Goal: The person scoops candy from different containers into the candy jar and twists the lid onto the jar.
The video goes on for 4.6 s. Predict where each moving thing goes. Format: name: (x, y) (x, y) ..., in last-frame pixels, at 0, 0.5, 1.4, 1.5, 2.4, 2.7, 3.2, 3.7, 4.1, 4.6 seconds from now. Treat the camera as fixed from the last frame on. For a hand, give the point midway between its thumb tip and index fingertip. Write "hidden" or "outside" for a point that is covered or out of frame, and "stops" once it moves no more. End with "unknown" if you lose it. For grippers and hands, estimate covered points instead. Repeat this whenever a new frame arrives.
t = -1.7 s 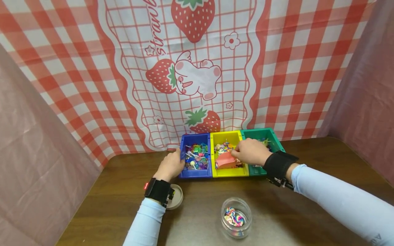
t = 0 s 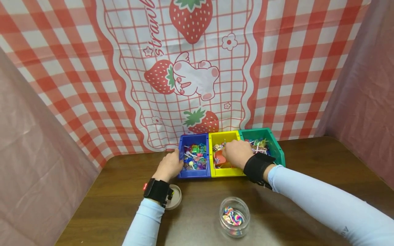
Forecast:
pink plastic scoop: (220, 158) (223, 159) (226, 152) (226, 152) (236, 159) (238, 172) (246, 195) (245, 199) (244, 201) (236, 180)
scoopful of rainbow swirl lollipops: hidden hidden (217, 155) (217, 156) (224, 162) (227, 176) (234, 203) (234, 207) (232, 215) (232, 215)
right hand: (231, 154) (233, 153) (240, 151) (241, 151) (251, 159) (254, 169) (259, 187) (257, 192) (256, 193) (251, 174)

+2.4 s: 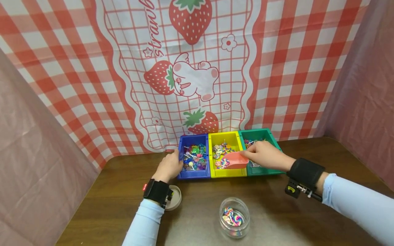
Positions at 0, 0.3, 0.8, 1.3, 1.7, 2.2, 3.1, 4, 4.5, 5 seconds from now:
pink plastic scoop: (235, 160) (238, 173) (245, 196) (245, 199) (243, 201) (236, 181) (200, 156) (200, 163) (199, 166) (194, 167)
scoopful of rainbow swirl lollipops: (224, 163) (227, 177) (233, 203) (234, 207) (232, 216) (232, 216) hidden hidden hidden hidden
right hand: (250, 159) (253, 169) (258, 187) (256, 193) (255, 193) (251, 174) (206, 146) (195, 150) (201, 154) (199, 156)

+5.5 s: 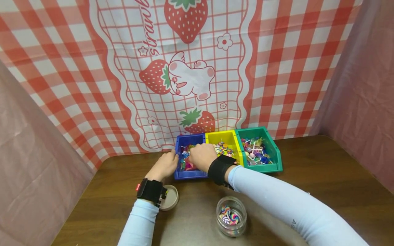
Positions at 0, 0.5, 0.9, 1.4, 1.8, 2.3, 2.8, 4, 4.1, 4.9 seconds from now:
pink plastic scoop: (190, 165) (189, 163) (187, 162) (188, 163) (189, 160) (190, 154) (192, 152) (233, 183) (237, 186) (240, 198)
scoopful of purple and orange candies: hidden hidden hidden (187, 165) (188, 161) (188, 156) (189, 154) (227, 185) (231, 189) (228, 213)
right hand: (197, 156) (197, 156) (196, 153) (197, 156) (201, 153) (205, 152) (208, 150) (249, 179) (253, 182) (253, 191)

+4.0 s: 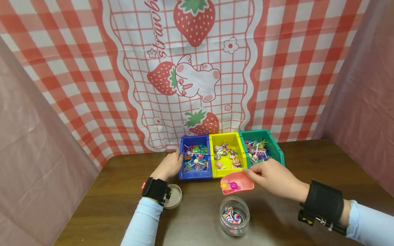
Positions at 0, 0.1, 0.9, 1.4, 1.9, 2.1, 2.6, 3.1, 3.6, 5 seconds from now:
pink plastic scoop: (237, 182) (241, 186) (244, 197) (227, 165) (199, 141) (199, 143) (200, 149) (200, 155) (200, 162) (197, 157)
scoopful of purple and orange candies: (230, 185) (234, 189) (231, 213) stops
right hand: (253, 179) (257, 182) (256, 191) (242, 165) (212, 140) (208, 140) (197, 145) (197, 149) (203, 154) (206, 151)

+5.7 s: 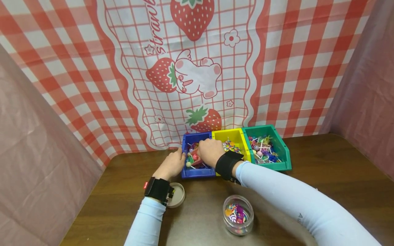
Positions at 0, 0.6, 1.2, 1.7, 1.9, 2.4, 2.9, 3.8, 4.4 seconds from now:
pink plastic scoop: (196, 158) (195, 153) (195, 157) (195, 159) (196, 158) (201, 152) (211, 154) (243, 189) (245, 195)
scoopful of pink and green lollipops: (193, 159) (192, 155) (191, 159) (191, 161) (191, 160) (195, 155) (205, 157) (239, 194) (241, 200)
right hand: (205, 149) (207, 146) (205, 150) (205, 151) (206, 151) (215, 147) (226, 149) (252, 175) (253, 184)

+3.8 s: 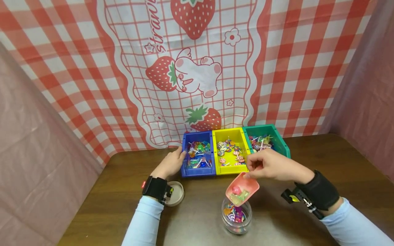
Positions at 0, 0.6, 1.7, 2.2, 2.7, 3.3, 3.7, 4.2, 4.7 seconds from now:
pink plastic scoop: (243, 189) (244, 194) (228, 166) (203, 156) (202, 159) (197, 154) (200, 157) (204, 160) (200, 163)
scoopful of pink and green lollipops: (238, 193) (240, 199) (238, 214) stops
right hand: (252, 175) (253, 184) (240, 162) (208, 148) (204, 150) (201, 148) (201, 148) (205, 152) (201, 155)

